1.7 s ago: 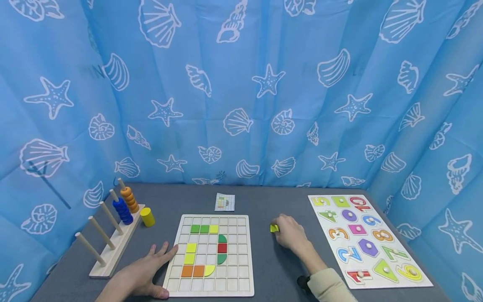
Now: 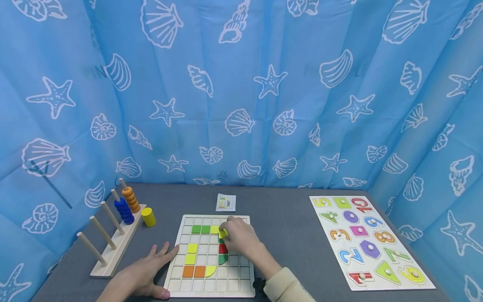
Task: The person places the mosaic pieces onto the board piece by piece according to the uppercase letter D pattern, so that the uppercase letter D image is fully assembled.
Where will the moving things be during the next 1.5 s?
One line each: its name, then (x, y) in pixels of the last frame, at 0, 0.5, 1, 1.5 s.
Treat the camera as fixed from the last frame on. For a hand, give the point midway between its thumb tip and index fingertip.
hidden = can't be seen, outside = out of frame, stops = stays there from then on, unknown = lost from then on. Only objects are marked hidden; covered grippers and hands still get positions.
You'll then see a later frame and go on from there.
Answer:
yellow square mosaic tile: (223, 234) (202, 239) (199, 239) (194, 238)
right hand: (227, 235) (207, 240) stops

